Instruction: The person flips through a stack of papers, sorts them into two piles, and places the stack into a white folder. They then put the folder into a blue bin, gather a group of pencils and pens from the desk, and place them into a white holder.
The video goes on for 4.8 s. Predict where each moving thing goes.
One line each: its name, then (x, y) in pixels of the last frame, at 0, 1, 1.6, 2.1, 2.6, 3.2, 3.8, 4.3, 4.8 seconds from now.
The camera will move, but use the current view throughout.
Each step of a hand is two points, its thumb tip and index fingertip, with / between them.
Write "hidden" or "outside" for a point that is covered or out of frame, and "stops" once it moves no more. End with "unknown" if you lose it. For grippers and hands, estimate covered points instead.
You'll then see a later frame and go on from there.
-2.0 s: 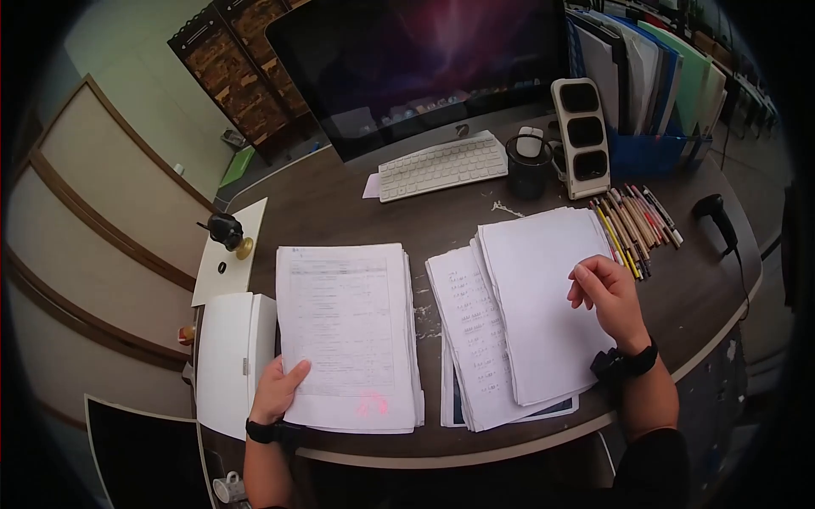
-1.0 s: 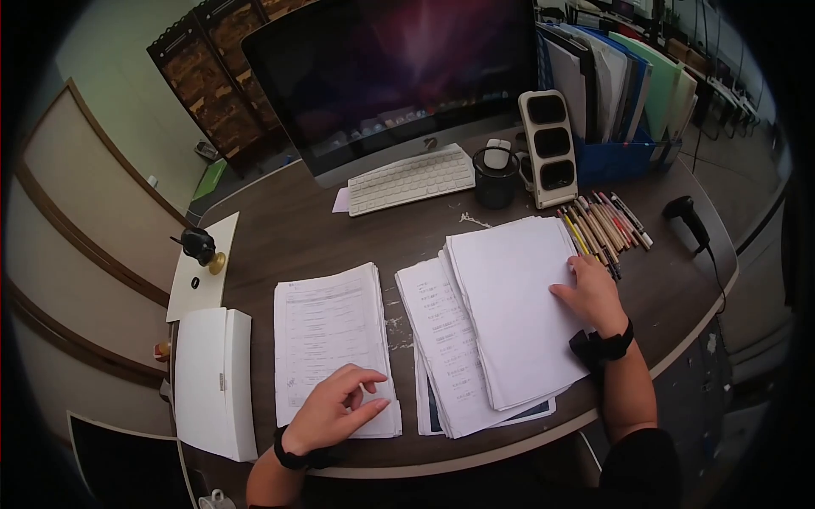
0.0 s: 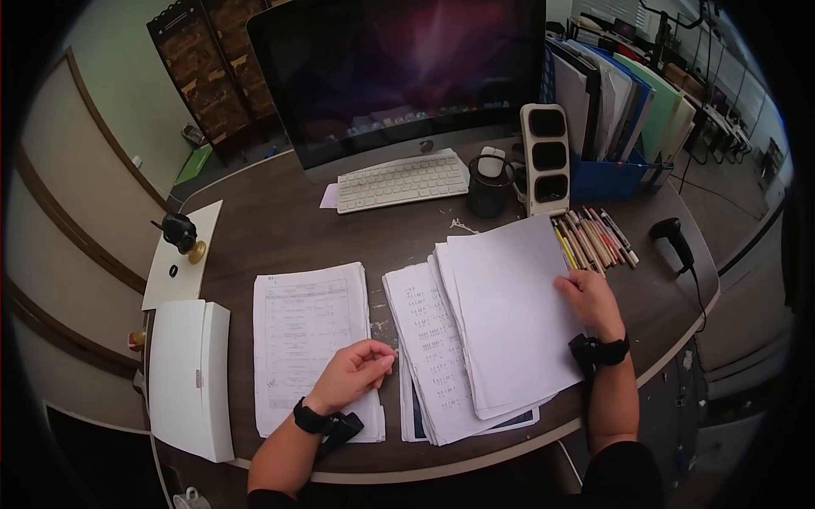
blank white sheet: (516, 316) (445, 355) (402, 329) (408, 331) stops
left hand: (388, 360)/(395, 358) (395, 370)/(401, 355) (352, 333)/(365, 321) (354, 334)/(366, 321) (355, 335)/(369, 325) stops
right hand: (560, 284)/(568, 291) (510, 322)/(498, 309) (538, 299)/(554, 274) (537, 301)/(552, 283) (536, 301)/(551, 280) (539, 299)/(550, 276) (555, 288)/(557, 258) (552, 285)/(559, 259) (551, 281)/(556, 273)

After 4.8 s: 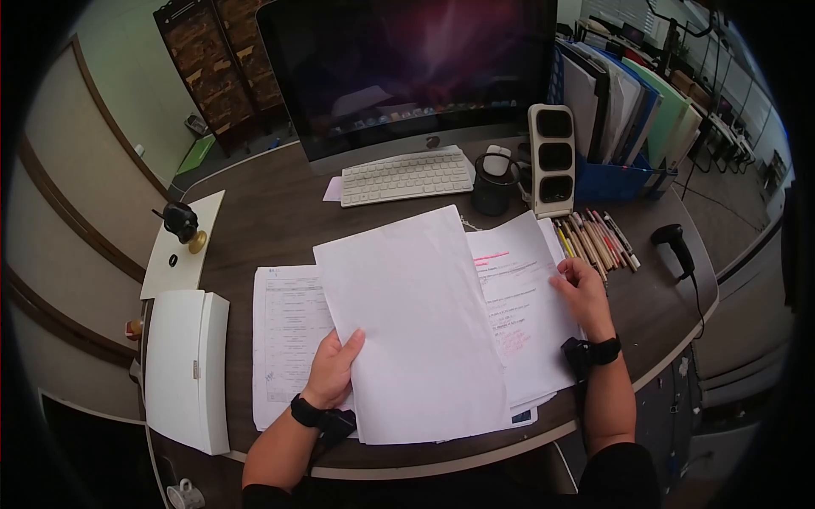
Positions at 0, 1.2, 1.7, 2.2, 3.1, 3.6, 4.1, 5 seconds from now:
blank white sheet: (414, 330) (404, 346) hidden hidden hidden hidden hidden hidden
text sheet with red highlighted lines: (517, 312) (489, 325) (436, 341) (431, 342) (440, 315) (324, 306) (308, 347) (308, 340)
table sheet with pink blot: hidden (481, 288) (481, 288) (481, 288) (481, 288) (481, 288) (481, 288) (563, 318)
left hand: (358, 332)/(372, 322) (375, 341)/(391, 336) (370, 336)/(393, 335) (382, 347)/(396, 337) (378, 357)/(388, 340) (273, 347)/(283, 330) (262, 370)/(269, 361) (404, 397)/(406, 364)
right hand: (554, 282)/(559, 273) (528, 296)/(522, 288) (498, 326)/(492, 311) (497, 326)/(499, 303) (503, 324)/(494, 331) (544, 288)/(541, 290) (556, 290)/(562, 275) (557, 297)/(560, 268)

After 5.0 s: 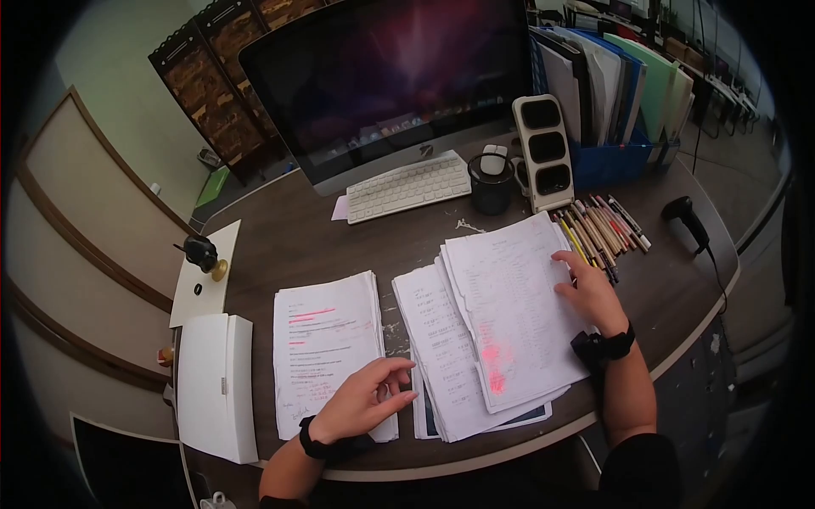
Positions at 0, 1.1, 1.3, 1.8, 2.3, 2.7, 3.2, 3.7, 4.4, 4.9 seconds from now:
table sheet with pink blot: (520, 310) (419, 343) (418, 342) (415, 341) (414, 331) (414, 340) (398, 346) (404, 347) (412, 331) (411, 331)
sheet with faint handwriting: hidden (529, 310) (529, 310) (529, 306) (521, 306) (504, 332) (504, 343) hidden hidden hidden
left hand: (410, 397)/(411, 367) (391, 357)/(400, 342) (391, 358)/(400, 342) (388, 357)/(398, 341) (381, 348)/(392, 333) (384, 350)/(394, 338) (392, 359)/(402, 353) (393, 360)/(400, 348) (387, 352)/(397, 340) unknown
right hand: (561, 289)/(562, 259) (560, 281)/(568, 263) (554, 286)/(568, 270) (553, 282)/(566, 280) (541, 283)/(531, 289) (506, 320)/(493, 321) (498, 328)/(484, 331) (487, 350)/(481, 347) (548, 292)/(568, 278) (546, 291)/(565, 264)

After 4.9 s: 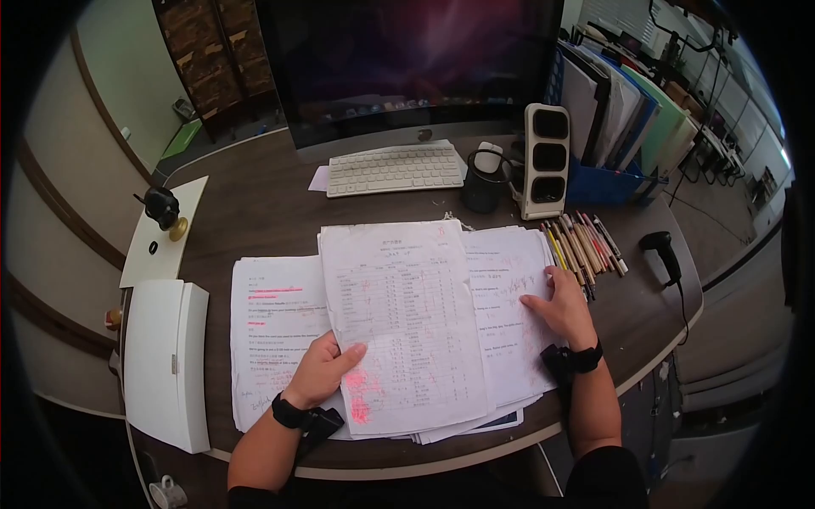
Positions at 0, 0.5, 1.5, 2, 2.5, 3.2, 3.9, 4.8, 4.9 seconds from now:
table sheet with pink blot: (401, 328) (401, 328) (403, 327) (387, 320) (370, 311) hidden hidden hidden hidden
worn question sheet with scribbles: (506, 317) (506, 317) (506, 317) (503, 318) (525, 310) (379, 337) (368, 336) (286, 356) (288, 352)
right hand: (528, 299)/(549, 274) (525, 299)/(545, 274) (526, 294)/(533, 283) (529, 294)/(530, 287) (555, 288)/(552, 274) (423, 317)/(422, 304) (426, 311)/(422, 274) (336, 325)/(342, 309) (344, 328)/(350, 309)

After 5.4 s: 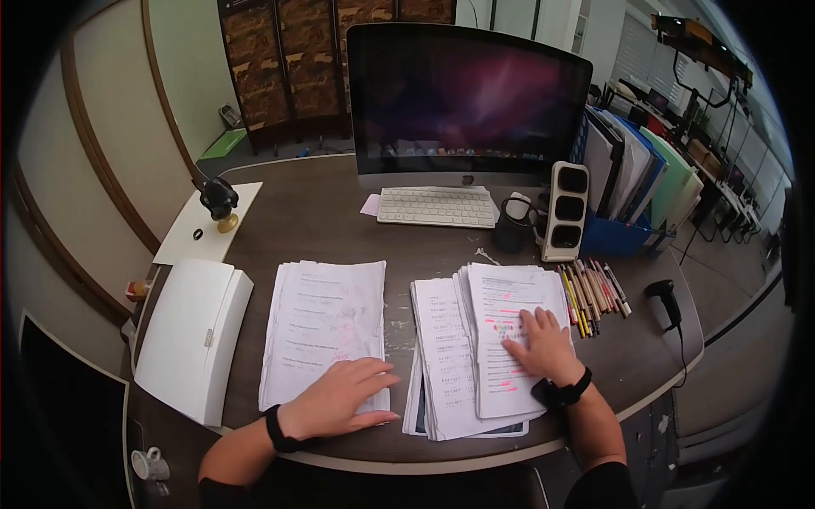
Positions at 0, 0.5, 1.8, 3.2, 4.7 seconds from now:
sheet with colorful lettering and pink highlights: (520, 338) (495, 345) (418, 339) (398, 321) (351, 329)
left hand: (392, 418)/(396, 379) (456, 364)/(450, 338) (376, 329)/(379, 317) (343, 314)/(348, 299) (445, 372)/(445, 365)
right hand: (507, 347)/(525, 317) (527, 326)/(542, 298) (504, 328)/(519, 310) (503, 328)/(518, 305) (506, 329)/(518, 316)

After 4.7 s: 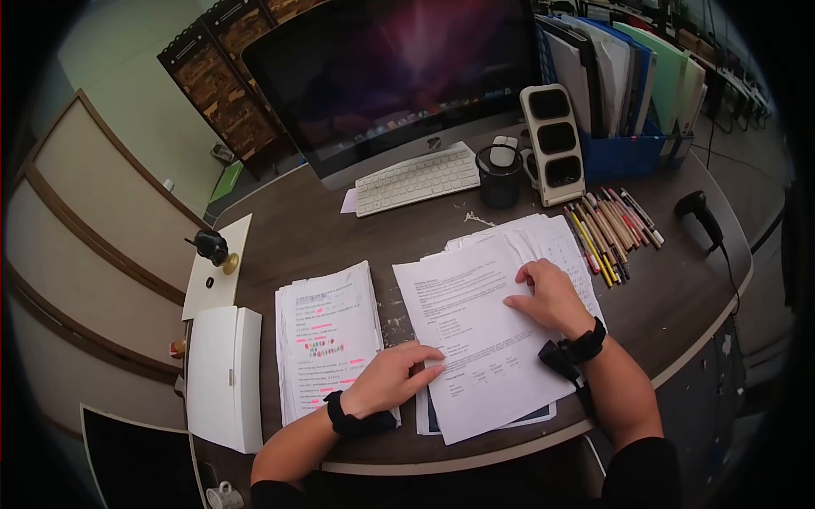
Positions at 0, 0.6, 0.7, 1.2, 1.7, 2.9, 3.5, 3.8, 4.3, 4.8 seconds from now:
black-and-white printed sheet: (481, 333) (337, 333) (333, 340) stops
sheet covered in red and blue scribbles: hidden (483, 335) (483, 335) (483, 335) (483, 330) (456, 359) (452, 357) (449, 354) (462, 342) (472, 341)
left hand: (439, 370)/(440, 360) (298, 353)/(299, 343) (296, 357)/(297, 346) (305, 356)/(297, 329) (393, 435)/(399, 393) (468, 338)/(489, 320) (485, 375)/(506, 365) (491, 373)/(496, 367) (507, 348)/(509, 341) (517, 337)/(525, 327)
right hand: (511, 301)/(523, 283) (515, 288)/(525, 269) (515, 289)/(525, 269) (526, 289)/(528, 267) (523, 281)/(530, 245) (525, 297)/(529, 290) (513, 303)/(515, 289) (513, 306)/(513, 295) (521, 300)/(515, 292) (518, 290)/(513, 297)

